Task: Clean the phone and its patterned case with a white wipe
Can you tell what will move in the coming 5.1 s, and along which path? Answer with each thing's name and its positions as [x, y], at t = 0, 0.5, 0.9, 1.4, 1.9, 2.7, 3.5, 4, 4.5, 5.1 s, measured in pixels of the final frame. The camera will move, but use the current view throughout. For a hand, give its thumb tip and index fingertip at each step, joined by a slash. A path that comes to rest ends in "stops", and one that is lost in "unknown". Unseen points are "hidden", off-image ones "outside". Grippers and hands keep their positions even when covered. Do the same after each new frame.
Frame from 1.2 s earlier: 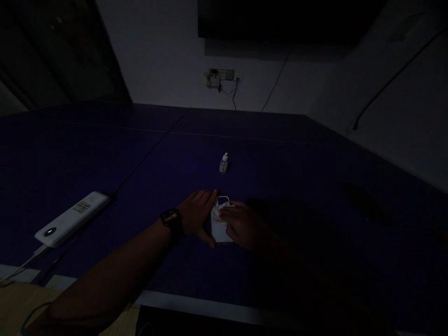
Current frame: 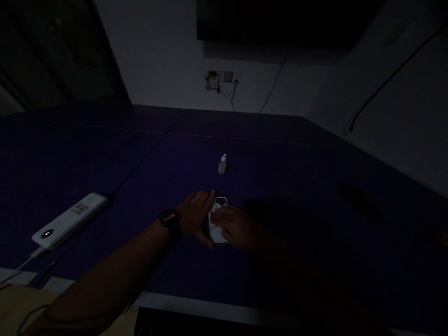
white wipe: [215, 215] [224, 210] [225, 211] [225, 221] [223, 211] [226, 209] [228, 206] [224, 208] [233, 210] [225, 211]
left hand: [215, 249]/[218, 195] [215, 249]/[218, 195] [214, 248]/[217, 195] [213, 248]/[215, 193] [203, 236]/[209, 197] [209, 234]/[208, 207] [209, 232]/[206, 208] stops
right hand: [224, 228]/[210, 224] [230, 225]/[220, 220] [231, 226]/[220, 222] [233, 233]/[222, 230] [233, 223]/[220, 219] [229, 220]/[219, 216] [231, 212]/[229, 213] [228, 213]/[221, 212] [233, 213]/[232, 217] [224, 218]/[221, 220]

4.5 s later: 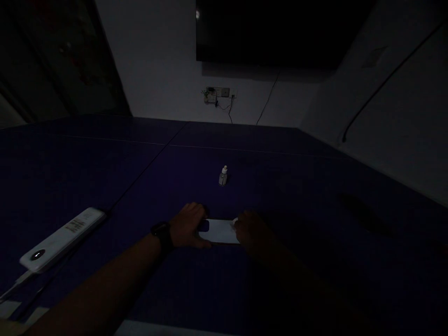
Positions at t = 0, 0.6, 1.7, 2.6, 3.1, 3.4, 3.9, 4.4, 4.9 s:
white wipe: [235, 223] [227, 225] [237, 236] [240, 240] [232, 238] [231, 238] [226, 231] [208, 234] [220, 234]
right hand: [236, 227]/[235, 231] [227, 233]/[223, 234] [235, 234]/[235, 240] [239, 239]/[237, 244] [234, 239]/[231, 244] [232, 240]/[228, 244] [224, 236]/[220, 238] [212, 240]/[201, 239] [219, 238]/[211, 241]

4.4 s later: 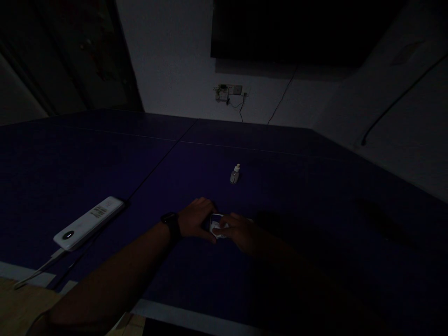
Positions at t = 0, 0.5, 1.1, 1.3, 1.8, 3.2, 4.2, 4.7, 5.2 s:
white wipe: [219, 230] [231, 230] [226, 221] [224, 218] [225, 222] hidden [222, 229] [230, 221] [245, 223]
right hand: [222, 236]/[212, 234] [230, 234]/[222, 236] [231, 228]/[221, 228] [228, 224]/[220, 222] [231, 229]/[222, 228] unknown

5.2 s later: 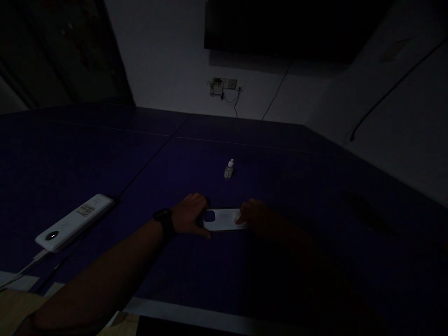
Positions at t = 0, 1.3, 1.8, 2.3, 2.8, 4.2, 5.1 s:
white phone case: [224, 219] [212, 210] [213, 207] [213, 208] [215, 209] [218, 210] [215, 222]
white wipe: [239, 217] [224, 225] [226, 217] [223, 228] [224, 222] [229, 237] [221, 224]
left hand: [214, 241]/[207, 214] [204, 217]/[208, 187] [218, 235]/[215, 185] [217, 237]/[216, 187] [218, 237]/[218, 188] [220, 225]/[213, 183] [210, 261]/[222, 199]
right hand: [244, 221]/[233, 227] [231, 230]/[219, 229] [231, 222]/[220, 222] [227, 232]/[219, 233] [227, 229]/[219, 231] [218, 245]/[215, 243] [223, 228]/[216, 229]

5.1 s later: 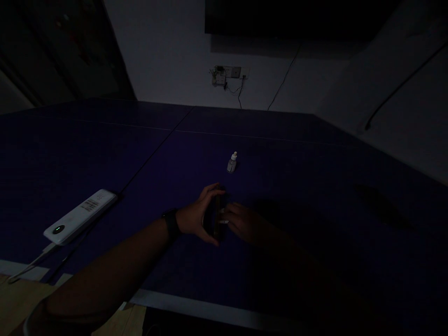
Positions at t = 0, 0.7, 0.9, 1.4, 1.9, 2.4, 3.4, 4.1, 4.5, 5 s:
white phone case: [218, 217] [219, 218] [218, 218] [217, 217] [217, 218] [216, 218] [217, 222] [215, 212] [222, 209] [215, 200]
white wipe: [224, 218] [224, 241] [223, 224] [223, 210] [223, 211] [222, 212] [225, 215] [228, 220] [232, 226] [223, 207]
left hand: [214, 255]/[225, 193] [213, 256]/[226, 195] [213, 256]/[227, 195] [212, 256]/[226, 195] [212, 256]/[226, 195] [212, 256]/[227, 195] [211, 262]/[229, 199] [203, 210]/[225, 192] [223, 237]/[225, 192] [219, 223]/[221, 191]
right hand: [227, 222]/[219, 223] [224, 241]/[219, 245] [224, 228]/[218, 230] [225, 210]/[220, 213] [226, 212]/[220, 213] [222, 212]/[218, 215] [225, 214]/[220, 215] [221, 224]/[218, 221] [219, 230]/[222, 227] [226, 210]/[220, 211]

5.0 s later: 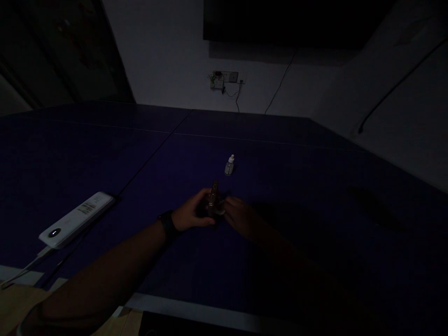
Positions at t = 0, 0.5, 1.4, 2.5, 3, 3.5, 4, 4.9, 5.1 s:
white phone case: [213, 203] [218, 204] [217, 206] [217, 206] [215, 205] [212, 214] stops
white wipe: [221, 210] [220, 216] [218, 227] [218, 231] [225, 229] [228, 231] [218, 225] [216, 230] [219, 223]
left hand: [216, 225]/[219, 194] [218, 228]/[221, 195] [216, 230]/[220, 196] [215, 231]/[219, 198] [216, 218]/[213, 180] [208, 253]/[220, 191] stops
right hand: [224, 212]/[217, 213] [219, 214]/[212, 217] [216, 229]/[209, 232] [217, 231]/[209, 232] [212, 239]/[217, 237] [217, 236]/[221, 233] [219, 227]/[214, 229] [216, 232]/[213, 237] [224, 226]/[216, 228]

